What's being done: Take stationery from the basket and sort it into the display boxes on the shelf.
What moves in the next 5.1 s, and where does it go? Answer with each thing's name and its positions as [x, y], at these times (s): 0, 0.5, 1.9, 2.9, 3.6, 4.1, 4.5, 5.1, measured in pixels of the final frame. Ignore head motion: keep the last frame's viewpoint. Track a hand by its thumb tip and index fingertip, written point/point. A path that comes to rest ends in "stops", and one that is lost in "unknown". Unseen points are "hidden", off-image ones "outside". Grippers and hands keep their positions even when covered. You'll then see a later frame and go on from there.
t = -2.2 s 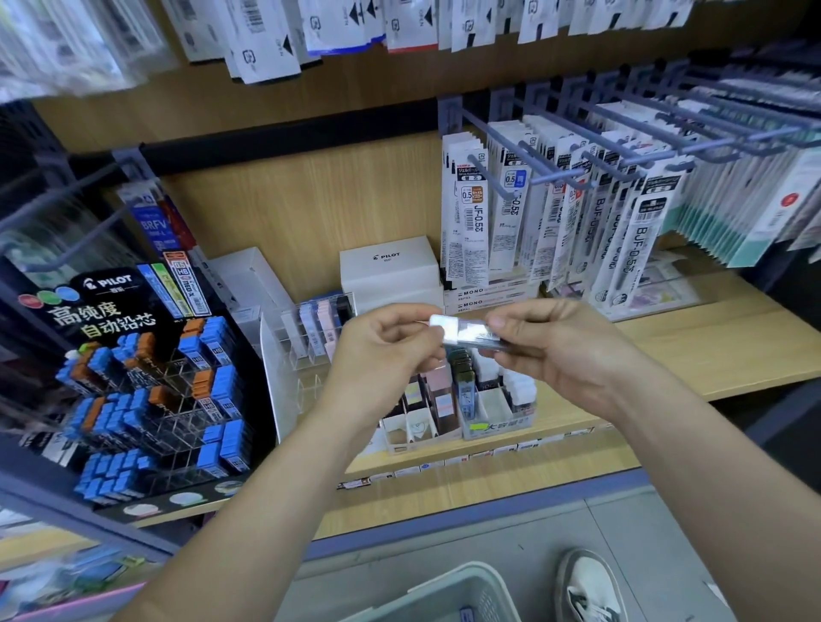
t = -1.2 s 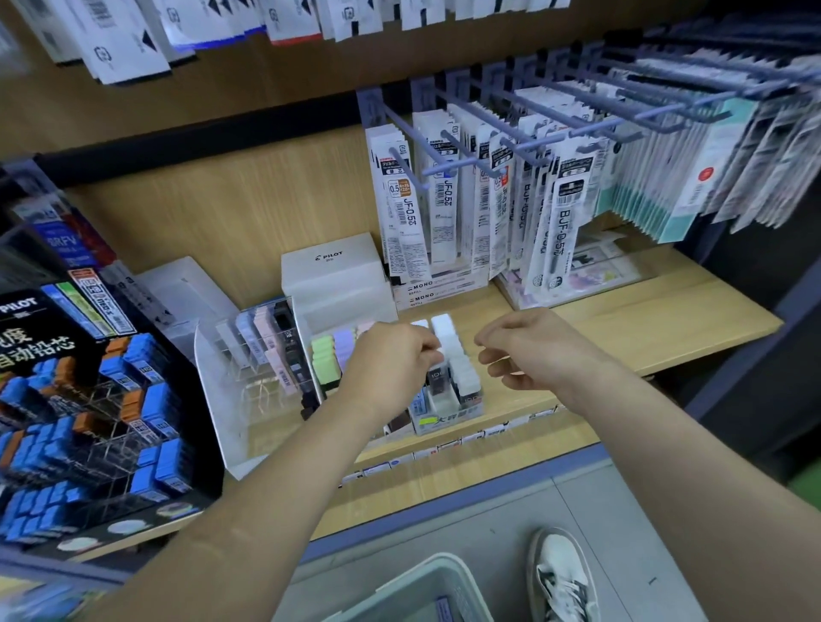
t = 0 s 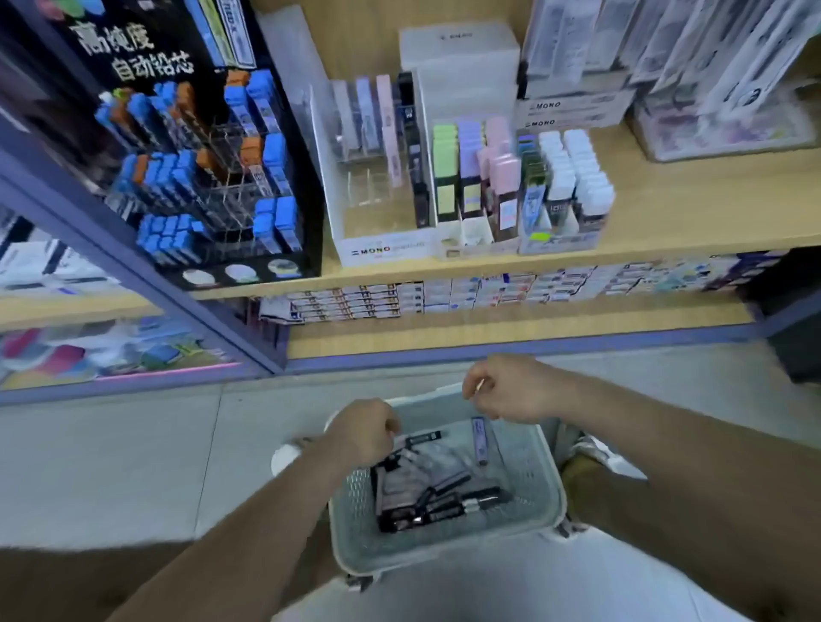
purple lead case: [480, 440] [480, 440] [481, 476] hidden [508, 236] [474, 217] [483, 205] [478, 194]
grey lead case: hidden hidden hidden hidden [421, 141] [408, 79] [400, 91] [394, 107]
pink lead case: hidden hidden hidden [455, 352] [377, 122] [401, 114] [378, 110] [350, 71]
pink lead case: hidden hidden hidden hidden [490, 168] [473, 105] [480, 101] [487, 92]
left hand: [385, 434]/[396, 435] [418, 507]/[406, 428] [428, 445]/[424, 454] [447, 352]/[442, 361] [423, 132]/[432, 146] [426, 113]/[429, 113] [388, 111]/[418, 108] [368, 50]/[410, 94]
right hand: [470, 392]/[463, 397] [451, 484]/[461, 423] [436, 448]/[441, 447] [455, 350]/[430, 390] [460, 117]/[467, 132] [414, 94]/[418, 125] [420, 80]/[420, 94] [417, 71]/[407, 88]

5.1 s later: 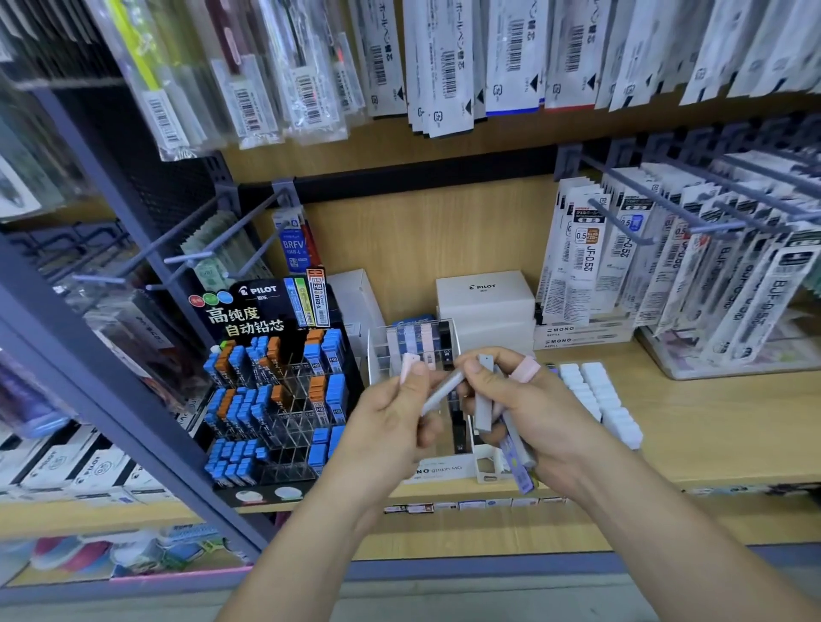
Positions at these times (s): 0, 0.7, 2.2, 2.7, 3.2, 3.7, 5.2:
purple lead case: [517, 464] [525, 480] [542, 463] [542, 464] [533, 456] [543, 462] [554, 455]
grey lead case: [443, 390] [430, 368] [383, 345] hidden hidden hidden hidden
pink lead case: [409, 368] [384, 354] [389, 324] [394, 336] [440, 358] [443, 353] [432, 385]
grey lead case: [484, 395] [480, 414] [503, 400] [506, 398] [503, 406] [506, 416] [505, 373]
pink lead case: [517, 380] [501, 401] [522, 391] [523, 391] [511, 369] [513, 377] [526, 385]
grey lead case: hidden hidden [538, 438] [540, 439] hidden hidden [558, 431]
left hand: [425, 360]/[455, 378] [407, 355]/[420, 364] [392, 324]/[396, 323] [375, 333]/[383, 339] [456, 363]/[480, 343] [426, 338]/[432, 324] [428, 365]/[434, 352]
right hand: [460, 363]/[452, 371] [451, 366]/[463, 388] [479, 360]/[482, 367] [479, 360]/[478, 365] [460, 352]/[460, 366] [460, 367]/[462, 378] [495, 356]/[488, 352]

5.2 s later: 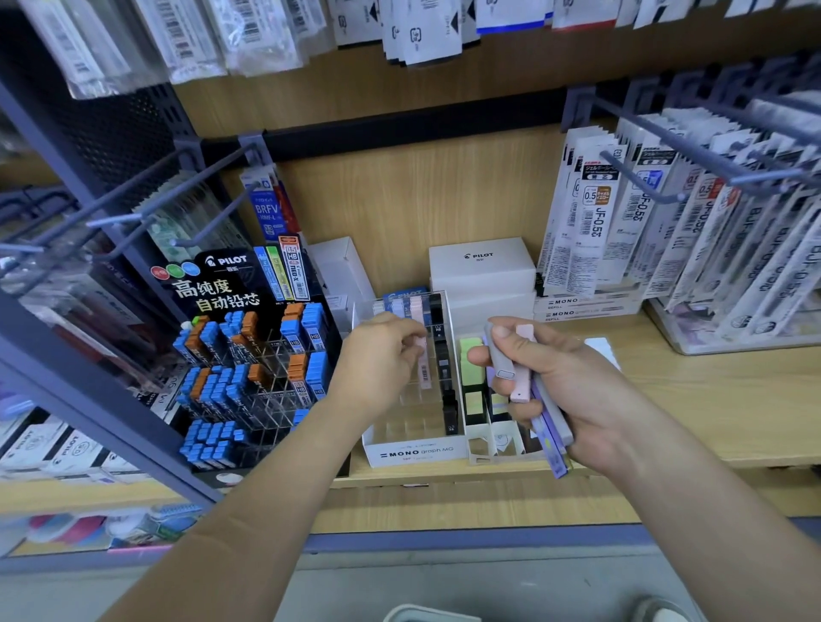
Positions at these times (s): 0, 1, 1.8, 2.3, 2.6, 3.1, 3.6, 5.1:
purple lead case: [550, 444] [520, 443] [515, 427] [509, 435] [515, 435] [517, 427] [519, 437] [528, 399]
grey lead case: [499, 353] [472, 364] [462, 364] [365, 288] [365, 309] [381, 339] [382, 337] hidden
pink lead case: [522, 365] [501, 371] [503, 381] [495, 378] [500, 371] [475, 363] [459, 356] [413, 365]
grey lead case: hidden hidden hidden hidden hidden hidden [507, 350] [552, 377]
grey lead case: [555, 417] [535, 424] [527, 426] [522, 428] [527, 423] [530, 429] [533, 435] [543, 400]
left hand: [416, 342]/[424, 327] [467, 369]/[480, 340] [439, 358]/[440, 352] [341, 268]/[340, 259] [357, 287]/[361, 275] [380, 313]/[386, 308] [379, 303]/[392, 297] [401, 353]/[404, 344]
right hand: [487, 333]/[480, 329] [464, 347]/[464, 338] [469, 362]/[481, 348] [462, 329]/[456, 332] [473, 338]/[459, 333] [465, 347]/[459, 346] [466, 358]/[464, 356] [518, 363]/[492, 342]

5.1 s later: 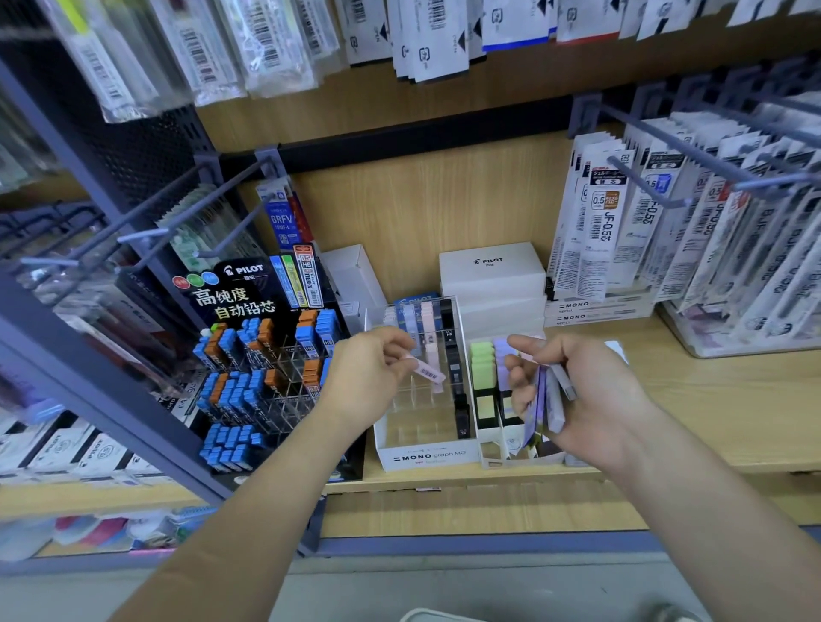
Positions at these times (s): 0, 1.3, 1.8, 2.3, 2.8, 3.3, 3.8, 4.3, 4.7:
purple lead case: [539, 403] [553, 442] [550, 403] [562, 389] [532, 392] [516, 377] [498, 371] [495, 361] [483, 389]
grey lead case: [563, 381] [503, 351] [425, 320] [378, 323] [386, 325] [393, 361] [396, 369] stops
grey lead case: [554, 404] [573, 435] [570, 398] [566, 402] [561, 405] [564, 437] [560, 445] [560, 437] [566, 452]
left hand: [412, 358]/[416, 349] [473, 340]/[477, 341] [394, 324]/[403, 315] [362, 301]/[362, 288] [371, 298]/[378, 285] [389, 347]/[390, 344] [385, 357]/[384, 363] [471, 377]/[475, 368] [464, 354]/[471, 351]
right hand: [529, 366]/[502, 346] [495, 326]/[485, 350] [531, 340]/[530, 346] [519, 341]/[511, 336] [510, 374]/[492, 343] [498, 362]/[478, 355] [493, 369]/[466, 376] [483, 356]/[487, 366] [487, 360]/[480, 372]

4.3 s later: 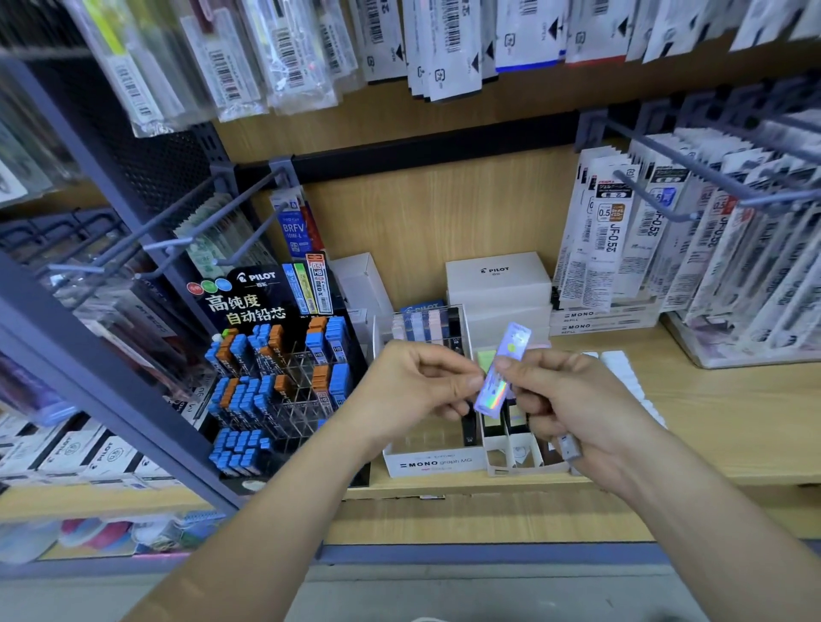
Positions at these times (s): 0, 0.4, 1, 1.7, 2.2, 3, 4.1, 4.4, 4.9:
purple lead case: [503, 369] [491, 397] [587, 420] [586, 434] stops
grey lead case: [567, 445] [573, 459] [682, 390] [684, 373] [618, 363] [395, 340] [406, 378] stops
left hand: [479, 384]/[483, 376] [473, 362]/[480, 359] [596, 389]/[599, 384] [599, 404]/[597, 404] [620, 352]/[619, 373] [380, 324]/[385, 312] [456, 464]/[466, 462] outside outside/[427, 600]
right hand: [491, 364]/[495, 374] [495, 368]/[488, 380] [684, 374]/[684, 322] [679, 351]/[669, 365] [662, 365]/[655, 352] [546, 378]/[533, 372] [550, 557]/[545, 575] outside outside/[508, 598]

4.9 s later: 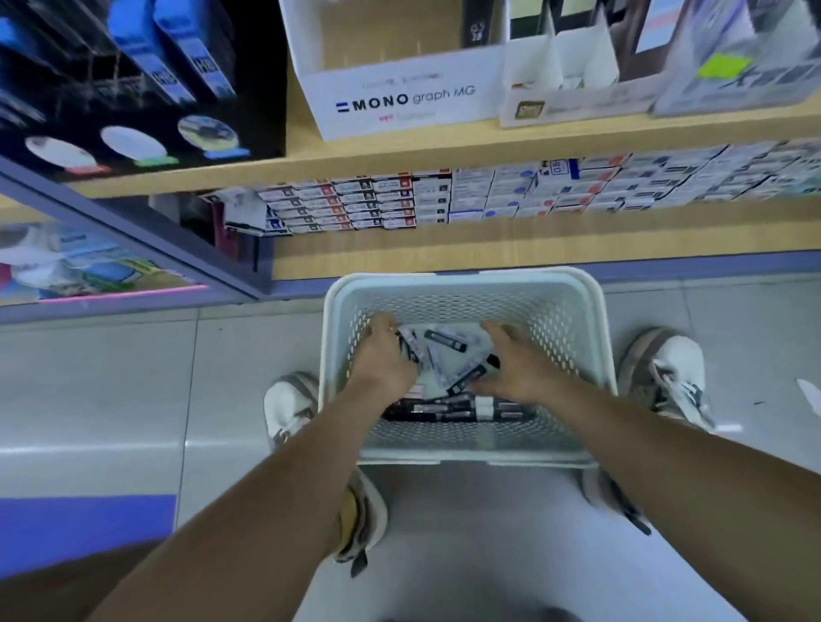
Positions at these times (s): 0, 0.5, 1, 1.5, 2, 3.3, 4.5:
black lead case: hidden hidden hidden hidden [443, 355] [467, 303] hidden
bunch of black and pale lead cases: hidden hidden [463, 398] [453, 333] [489, 352] [528, 283] hidden
left hand: [407, 367]/[394, 322] [441, 354]/[388, 337] [443, 350]/[427, 344] [461, 352]/[454, 337] [461, 374]/[416, 337] [463, 304]/[457, 300] unknown
right hand: [463, 389]/[482, 318] [458, 421]/[451, 349] [476, 395]/[472, 390] [447, 347]/[425, 336] [474, 348]/[474, 359] [469, 271]/[492, 290] unknown

